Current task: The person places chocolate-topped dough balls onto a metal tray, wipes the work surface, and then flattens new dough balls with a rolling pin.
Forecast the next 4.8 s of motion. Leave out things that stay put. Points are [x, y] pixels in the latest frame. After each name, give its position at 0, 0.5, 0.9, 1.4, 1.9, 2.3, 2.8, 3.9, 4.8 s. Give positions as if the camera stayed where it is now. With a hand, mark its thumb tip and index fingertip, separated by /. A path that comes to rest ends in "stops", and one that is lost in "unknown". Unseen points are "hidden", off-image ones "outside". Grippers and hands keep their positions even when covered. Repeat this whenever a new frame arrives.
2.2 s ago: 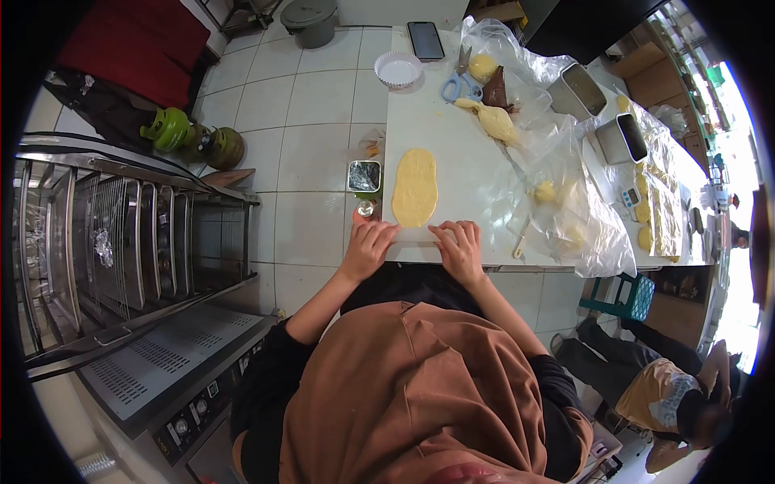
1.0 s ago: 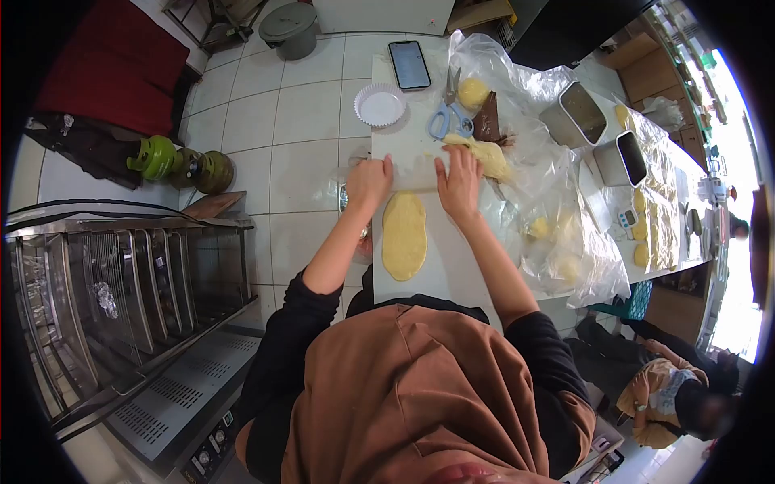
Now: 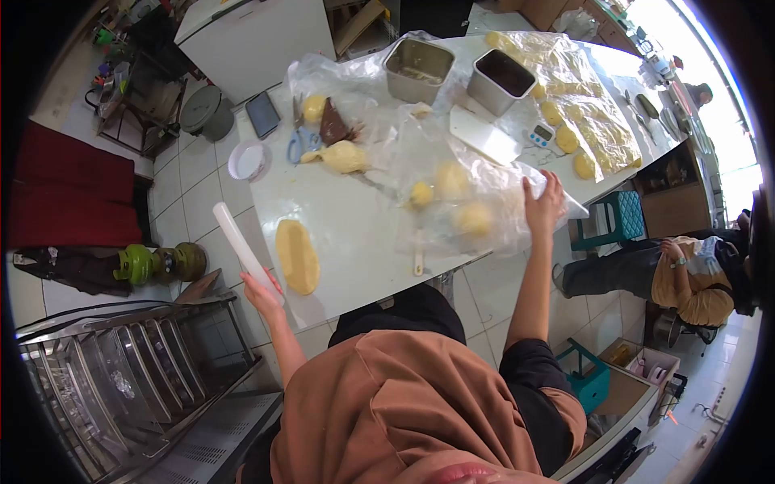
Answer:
white rolling pin: [247, 252] [264, 253] [265, 247] [244, 270] [232, 272] [224, 277] [218, 275] [211, 282] [302, 255]
yellow dough ball: hidden [515, 196] [515, 196] [515, 196] [515, 196] [515, 196] [512, 197] hidden [322, 252]
clear plastic sheet: [478, 194] [474, 202] [496, 195] [485, 200] [479, 194] [482, 190] [484, 191] [481, 185] [479, 184]
left hand: [238, 273]/[265, 271] [261, 274]/[285, 274] [266, 267]/[287, 267] [248, 282]/[266, 280] [236, 283]/[254, 278] [230, 286]/[245, 281] [224, 283]/[238, 277] [216, 294]/[232, 286] [299, 272]/[286, 259]
right hand: [526, 179]/[544, 171] [546, 197]/[557, 205] [563, 200]/[566, 191] [562, 224]/[559, 231] [542, 208]/[536, 203] [525, 216]/[531, 195] [539, 192]/[539, 183] [537, 241]/[542, 222] [344, 247]/[326, 213]

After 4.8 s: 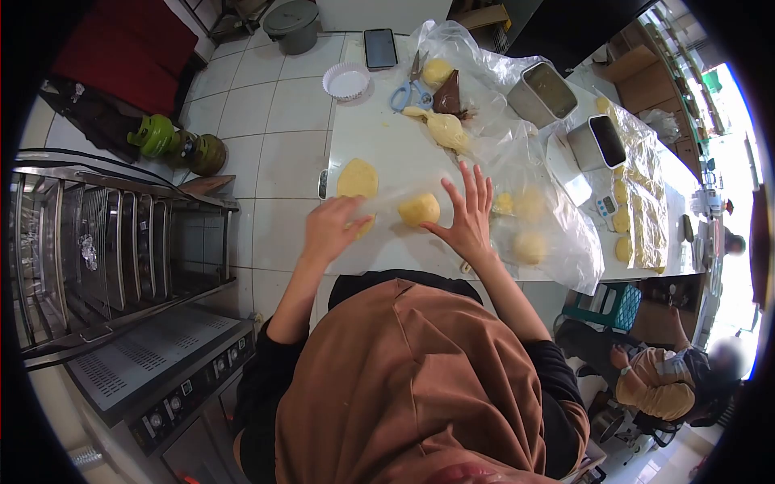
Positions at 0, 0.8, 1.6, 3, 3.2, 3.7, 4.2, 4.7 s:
white rolling pin: [381, 202] [420, 167] [410, 203] [293, 230] [294, 222] [366, 199] [414, 191] [417, 160]
left hand: [368, 217]/[362, 198] [401, 142]/[394, 142] [398, 158]/[390, 142] [286, 258]/[269, 252] [284, 253]/[267, 247] [337, 221]/[329, 207] [395, 182]/[387, 152] [398, 151]/[394, 142]
right hand: [432, 215]/[446, 175] [444, 148]/[451, 155] [429, 172]/[444, 155] [420, 202]/[419, 190] [432, 181]/[424, 170] [416, 267]/[420, 214] [435, 181]/[443, 153] [447, 156]/[452, 134]

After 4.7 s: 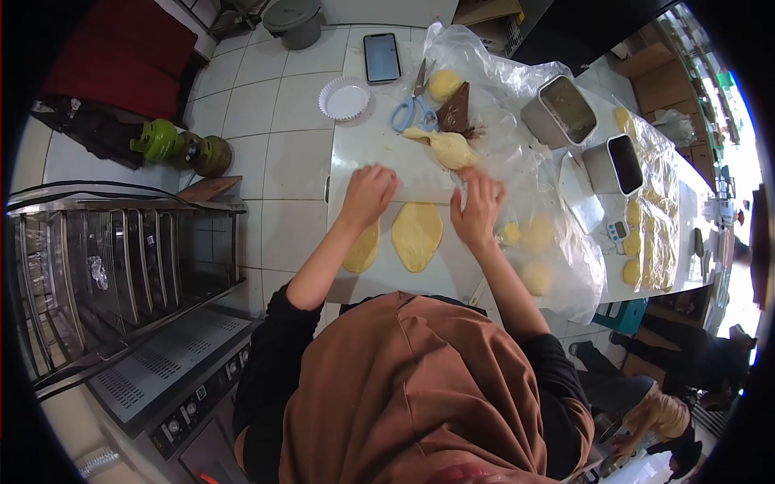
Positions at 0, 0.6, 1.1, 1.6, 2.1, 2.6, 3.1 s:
white rolling pin: [419, 194] [415, 228] [407, 249] [410, 293] [461, 228] stops
left hand: [399, 184]/[395, 172] [400, 237]/[400, 218] [387, 218]/[372, 191] [389, 298]/[389, 276] [433, 227]/[425, 198] [418, 258]/[404, 224] [398, 286]/[386, 256]
right hand: [451, 191]/[457, 167] [444, 237]/[435, 215] [422, 234]/[430, 203] [437, 304]/[433, 288] [460, 255]/[474, 233] [419, 264]/[432, 233] [403, 276]/[414, 246]

